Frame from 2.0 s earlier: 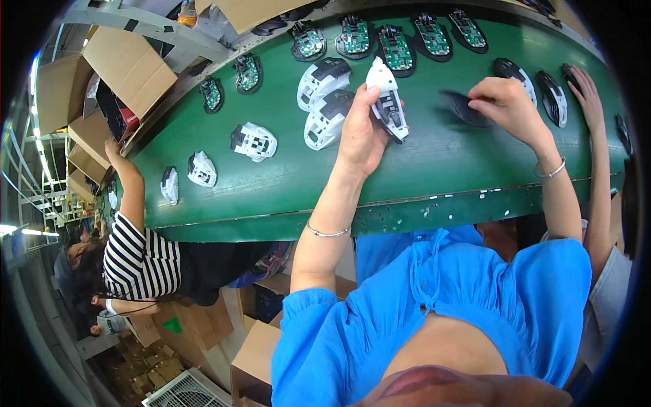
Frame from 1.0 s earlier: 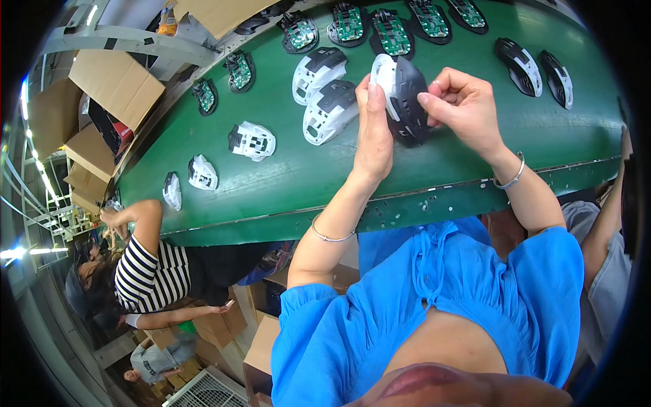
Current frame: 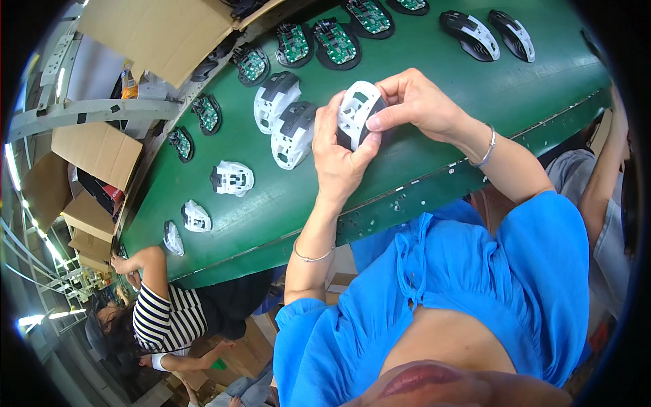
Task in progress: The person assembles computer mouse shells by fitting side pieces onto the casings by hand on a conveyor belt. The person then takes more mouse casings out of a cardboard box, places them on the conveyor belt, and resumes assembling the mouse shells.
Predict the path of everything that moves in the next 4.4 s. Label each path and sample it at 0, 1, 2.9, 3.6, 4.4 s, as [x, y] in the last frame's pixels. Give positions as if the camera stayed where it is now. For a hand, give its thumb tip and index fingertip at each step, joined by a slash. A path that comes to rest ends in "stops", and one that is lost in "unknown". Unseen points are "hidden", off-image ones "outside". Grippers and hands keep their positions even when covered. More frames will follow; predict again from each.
white mouse casing: [357, 112] [372, 126] hidden [485, 38] [485, 38]
white mouse casing: [293, 134] [293, 134] [366, 111] [312, 137] [316, 113]
black mouse side piece: [375, 118] [391, 139] hidden hidden hidden
black mouse side piece: hidden hidden hidden [423, 79] [401, 63]
left hand: [376, 132]/[346, 95] [369, 151]/[351, 115] [411, 104]/[395, 105] [327, 156]/[298, 135] [291, 98]/[308, 86]
right hand: [372, 124]/[363, 114] [392, 131]/[372, 99] outside [407, 66]/[407, 63] [416, 72]/[421, 70]

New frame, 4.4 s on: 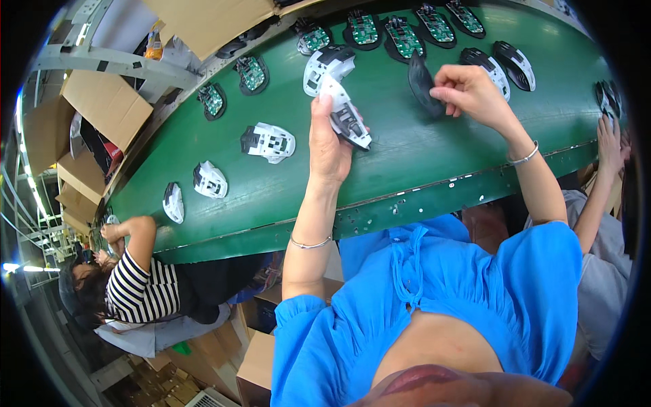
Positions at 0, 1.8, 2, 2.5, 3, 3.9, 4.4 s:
white mouse casing: [344, 112] [357, 122] [353, 109] [371, 132] [363, 118] [461, 59] [461, 59]
white mouse casing: [328, 67] [328, 67] [328, 67] [328, 67] [328, 67] [371, 97] [338, 110]
black mouse side piece: [423, 85] [369, 131] [368, 120] [383, 141] [369, 130] [455, 67] [455, 67]
left hand: [325, 95]/[339, 90] [388, 149]/[352, 104] [376, 148]/[342, 102] [363, 161]/[347, 117] [345, 135]/[338, 103] [368, 115]/[352, 74] [373, 119]/[361, 112]
right hand: [434, 95]/[438, 95] [378, 131]/[375, 125] [381, 104]/[380, 106] [393, 141]/[367, 107] [378, 129]/[370, 98] [412, 41]/[412, 19] outside

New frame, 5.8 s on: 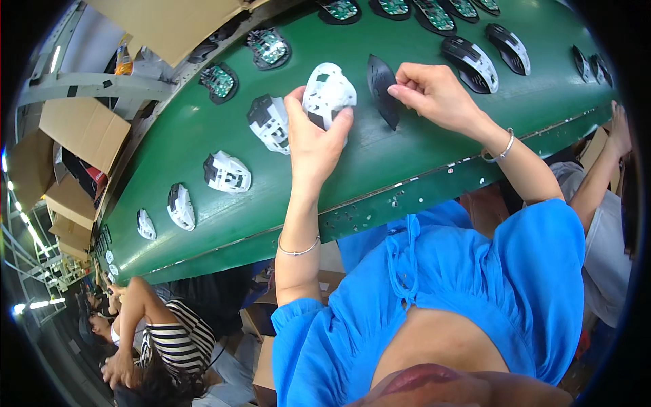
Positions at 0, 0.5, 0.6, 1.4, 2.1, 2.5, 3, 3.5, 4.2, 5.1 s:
white mouse casing: [329, 97] [327, 99] [328, 97] [343, 97] [331, 95] [325, 84] [354, 82] [364, 84] [386, 79] [439, 30]
white mouse casing: [270, 122] [270, 122] [270, 122] [270, 122] [270, 122] [270, 122] [270, 122] [270, 122] [270, 122] [310, 93]
black mouse side piece: [382, 91] [343, 107] [348, 103] [354, 103] [348, 101] [346, 93] [375, 94] [380, 100] [394, 96] [440, 44]
left hand: [345, 112]/[313, 88] [302, 91]/[338, 85] [334, 94]/[333, 85] [311, 95]/[356, 91] [307, 95]/[350, 93] [354, 100]/[328, 86] [379, 129]/[337, 78] [378, 141]/[340, 92] [381, 139]/[363, 111] [336, 102]/[314, 78]
right hand: [392, 94]/[405, 96] [356, 106]/[370, 102] [360, 102]/[374, 102] [364, 101]/[384, 108] [364, 104]/[383, 108] [362, 109]/[384, 113] [378, 112]/[367, 99] [384, 81]/[382, 89] [399, 104]/[383, 84] [443, 57]/[457, 26]

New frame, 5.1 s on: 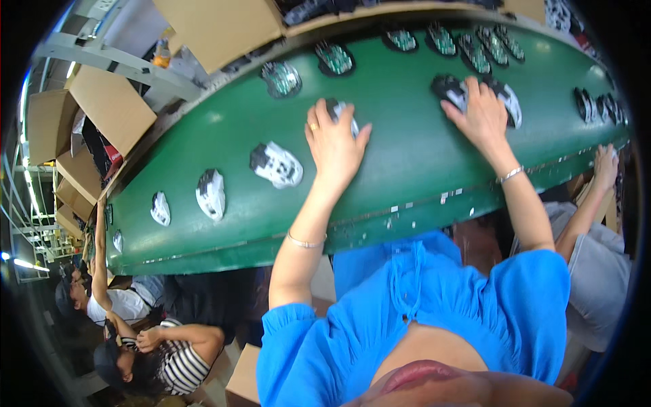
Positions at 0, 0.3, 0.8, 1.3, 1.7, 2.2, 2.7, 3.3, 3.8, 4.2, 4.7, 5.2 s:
white mouse casing: [453, 94] [472, 96] stops
white mouse casing: [342, 117] [337, 121] [345, 120] [346, 117] [338, 127] [350, 117] [350, 117] [380, 120] [377, 124] [379, 125] [399, 134] [427, 90]
black mouse side piece: [451, 105] [470, 107] stops
black mouse side piece: hidden hidden [378, 2] [407, 96] [412, 100] [364, 115] [361, 112] [399, 114] [389, 131] [386, 134] [397, 145] [424, 106]
left hand: [364, 130]/[351, 108] [342, 127]/[336, 107] [348, 136]/[327, 106] [386, 140]/[369, 130] [347, 143]/[319, 113] [344, 116]/[348, 106] [370, 124]/[349, 111] [391, 159]/[362, 119] [376, 164]/[354, 130] [370, 164]/[358, 146] [336, 144]/[313, 107] [277, 127]/[270, 114]
right hand: [452, 106]/[468, 82] [408, 23]/[414, 13] outside [409, 88]/[411, 91] [404, 101]/[407, 102] [377, 125]/[381, 125] [379, 127]/[388, 131] [388, 138]/[386, 136] [389, 141]/[383, 102] [388, 143]/[368, 116] [396, 151]/[400, 111] [381, 11]/outside

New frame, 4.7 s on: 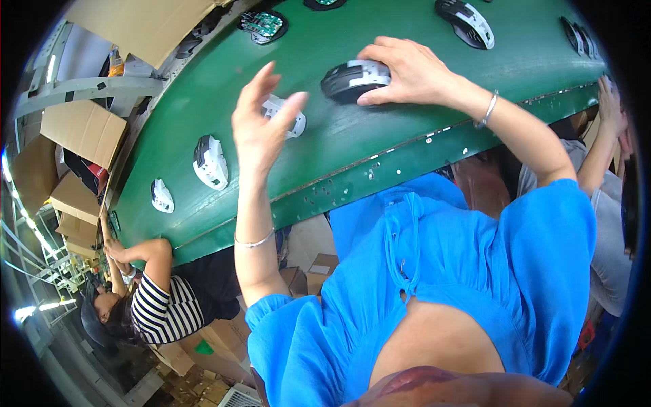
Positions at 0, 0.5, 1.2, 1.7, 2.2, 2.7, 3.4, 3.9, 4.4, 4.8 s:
white mouse casing: [357, 79] [376, 29] stops
white mouse casing: [286, 116] [286, 116] [280, 101] [261, 100] [249, 105] [249, 105] [258, 103] [250, 103] [241, 103] [250, 103]
black mouse side piece: [356, 92] [377, 46] stops
black mouse side piece: hidden hidden hidden outside [274, 56] [283, 109] [269, 81] [268, 100] [265, 102] [270, 106]
left hand: [302, 101]/[272, 71] [244, 99]/[234, 88] [286, 121]/[263, 95] [265, 100]/[258, 82] [228, 97]/[252, 83] [264, 118]/[262, 71] [230, 97]/[254, 73] [283, 99]/[250, 77] [291, 110]/[235, 82] [292, 113]/[244, 83]
right hand: [368, 95]/[365, 55] outside outside outside [276, 44]/[276, 39] [249, 84]/[235, 73] [280, 81]/[297, 76] [282, 93]/[302, 87] [277, 100]/[280, 94] [281, 106]/[285, 98]

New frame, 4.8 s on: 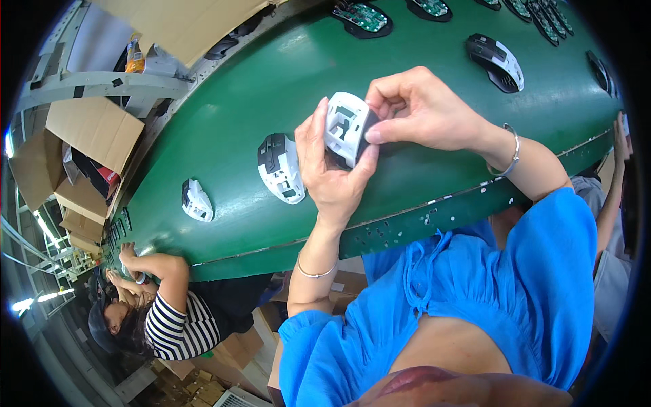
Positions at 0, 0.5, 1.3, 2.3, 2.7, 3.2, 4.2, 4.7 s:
white mouse casing: [347, 128] [365, 118] [414, 123] [477, 70] stops
white mouse casing: [281, 168] [281, 168] hidden [352, 118] [329, 114] [303, 111] [301, 101] [297, 99]
black mouse side piece: [367, 135] [376, 126] [411, 131] [472, 84] stops
black mouse side piece: hidden hidden hidden hidden outside [400, 99] [310, 106] [319, 105]
left hand: [370, 142]/[323, 101] [374, 147]/[340, 104] [383, 153]/[374, 115] [345, 129]/[350, 103] [372, 132]/[362, 95] [316, 131]/[282, 110] [259, 103]/[298, 85] [326, 106]/[281, 84]
right hand: [370, 135]/[370, 126] [385, 97]/[383, 83] [411, 125]/[404, 109] [399, 13]/outside outside [415, 88]/[398, 90] [322, 101]/[333, 96] [334, 108]/[335, 92]

